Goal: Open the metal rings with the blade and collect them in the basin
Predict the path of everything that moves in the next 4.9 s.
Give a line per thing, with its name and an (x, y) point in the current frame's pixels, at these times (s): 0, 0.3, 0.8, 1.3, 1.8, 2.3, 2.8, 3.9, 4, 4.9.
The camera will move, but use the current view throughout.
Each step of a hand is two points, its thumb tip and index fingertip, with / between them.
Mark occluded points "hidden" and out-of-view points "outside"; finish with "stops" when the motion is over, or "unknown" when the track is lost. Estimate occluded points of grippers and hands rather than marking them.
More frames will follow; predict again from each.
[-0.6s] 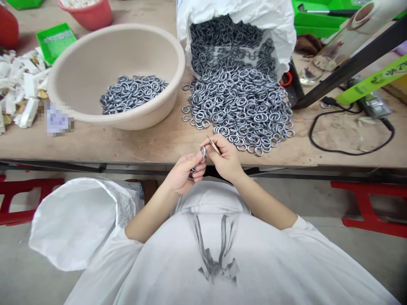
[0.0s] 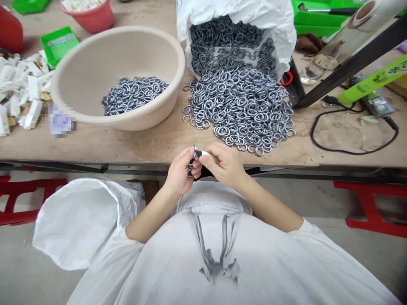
small blade with cream handle: (202, 153) (200, 154) (204, 126) (210, 141) (204, 148) (198, 159) (211, 134) (210, 137) (208, 142) (208, 149)
handful of metal rings: (191, 169) (189, 169) (186, 169) (187, 156) (190, 163) (189, 168) (198, 172) (185, 165) (190, 164) (198, 168)
gray metal ring: hidden hidden hidden (205, 152) (193, 152) (192, 153) (203, 164) hidden hidden hidden
left hand: (198, 147)/(195, 159) (202, 152)/(196, 164) (194, 155)/(195, 152) (198, 148)/(199, 154) (195, 145)/(192, 157) (193, 143)/(192, 158) (203, 154)/(198, 169) (191, 150)/(192, 155) (196, 148)/(198, 153) (206, 153)/(200, 162)
right hand: (200, 154)/(205, 160) (201, 151)/(208, 161) (206, 128)/(209, 125) (205, 146)/(212, 154) (199, 152)/(206, 158) (194, 159)/(205, 165) (207, 138)/(214, 150) (196, 135)/(196, 148) (197, 142)/(198, 153) (198, 151)/(199, 149)

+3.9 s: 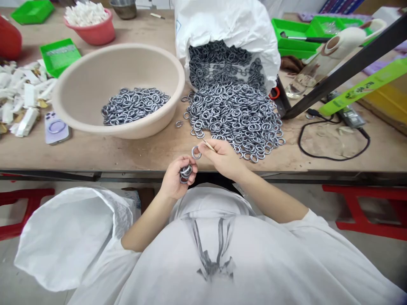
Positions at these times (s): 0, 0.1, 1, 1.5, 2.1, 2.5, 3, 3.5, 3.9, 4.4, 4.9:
small blade with cream handle: (209, 146) (207, 151) (207, 157) (205, 167) (203, 160) (215, 150) (231, 146) (235, 148) (236, 149) (225, 164) (232, 159)
handful of metal rings: (185, 173) (190, 172) (198, 175) (194, 176) (193, 179) (140, 102) hidden hidden hidden hidden hidden
gray metal ring: (196, 152) (196, 157) (199, 159) (197, 161) (197, 166) hidden hidden hidden hidden hidden hidden
gray metal ring: (179, 125) (179, 125) (179, 125) (179, 125) (179, 125) (179, 125) (179, 125) (190, 135) (200, 145) (216, 160) (218, 171)
left hand: (191, 158)/(192, 163) (196, 156)/(197, 160) (206, 161)/(199, 169) (201, 160)/(196, 169) (202, 167)/(197, 177) (138, 85)/(151, 95) (147, 100)/(145, 101) (187, 130)/(189, 129) (179, 130)/(183, 130) (224, 164)/(214, 150) (224, 166)/(215, 176)
right hand: (196, 145)/(195, 156) (197, 150)/(198, 161) (198, 159)/(198, 157) (197, 171)/(213, 176) (199, 162)/(212, 170) (210, 151)/(220, 162) (228, 146)/(227, 156) (232, 150)/(231, 158) (232, 150)/(231, 158) (214, 174)/(210, 158) (224, 163)/(215, 163)

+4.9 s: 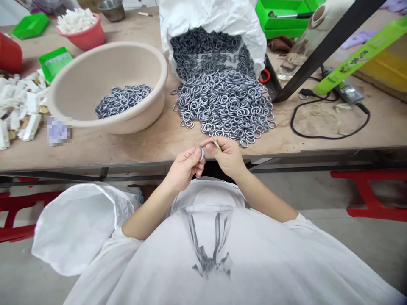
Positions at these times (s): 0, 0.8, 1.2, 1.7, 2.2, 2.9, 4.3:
small blade with cream handle: (216, 143) (198, 161) (197, 162) (210, 128) (208, 143) (207, 148) (195, 132)
handful of metal rings: hidden hidden hidden hidden (194, 153) (197, 150) (183, 149)
gray metal ring: (202, 154) (194, 153) (192, 155) (195, 158) hidden hidden hidden
left hand: (205, 149)/(202, 161) (196, 148)/(193, 162) (195, 149)/(192, 162) (200, 155)/(199, 164) (194, 139)/(197, 149) (196, 140)/(198, 156) (184, 144)/(187, 150)
right hand: (206, 146)/(202, 150) (193, 166)/(210, 170) (190, 167)/(208, 171) (206, 133)/(210, 128) (198, 140)/(199, 149) (194, 157)/(195, 145) (196, 133)/(195, 129)

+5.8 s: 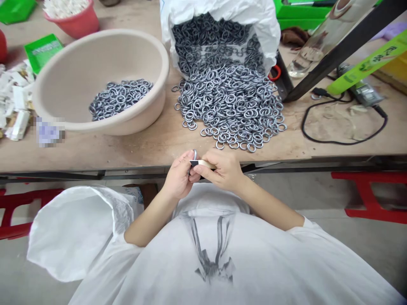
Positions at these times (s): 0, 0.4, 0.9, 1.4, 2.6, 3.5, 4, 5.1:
small blade with cream handle: (198, 163) (198, 159) (199, 154) (210, 128) (201, 159) (199, 148) (206, 130) (201, 150)
handful of metal rings: (192, 164) (192, 162) (190, 174) (189, 164) (192, 167) (190, 166) (184, 168) (193, 171)
left hand: (197, 150)/(193, 164) (198, 149)/(192, 162) (198, 155)/(193, 168) (194, 155)/(197, 154) (195, 148)/(195, 164) (194, 154)/(192, 170) (190, 153)/(191, 155) (200, 152)/(196, 164)
right hand: (195, 167)/(207, 171) (193, 163)/(205, 170) (188, 159)/(193, 154) (205, 131)/(208, 134) (199, 162)/(206, 167) (187, 152)/(192, 150) (203, 135)/(203, 138) (192, 155)/(195, 151)

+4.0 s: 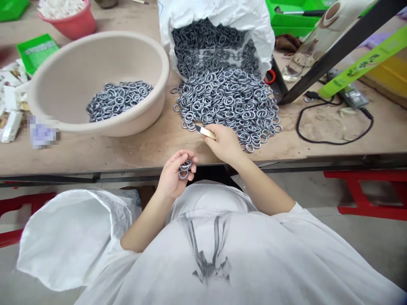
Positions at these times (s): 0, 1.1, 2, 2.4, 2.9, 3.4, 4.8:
small blade with cream handle: (205, 131) (202, 150) (197, 158) (197, 162) (204, 157) (214, 135) (213, 145)
handful of metal rings: (185, 169) (194, 171) (188, 170) (188, 171) (193, 174) (199, 170) (196, 170)
left hand: (191, 154)/(191, 156) (201, 153)/(196, 165) (193, 152)/(190, 165) (192, 150)/(189, 163) (199, 156)/(194, 168) (203, 157)/(203, 171) (202, 154)/(200, 162)
right hand: (202, 136)/(203, 139) (193, 156)/(195, 152) (194, 160)/(204, 167) (192, 167)/(205, 171) (192, 164)/(196, 159) (214, 137)/(214, 133) (203, 146)/(207, 154)

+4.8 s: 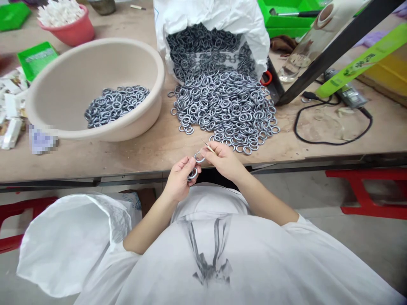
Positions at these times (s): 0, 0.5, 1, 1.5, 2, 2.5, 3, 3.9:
small blade with cream handle: (210, 148) (208, 151) (205, 153) (205, 153) (204, 153) (204, 153) (203, 154) (204, 158)
right hand: (199, 150)/(204, 158) (196, 152)/(200, 160) (194, 155)/(200, 166) (194, 156)/(199, 165) (194, 157)/(200, 164) (194, 159)/(201, 164) (193, 160)/(199, 165) (192, 168)/(192, 159)

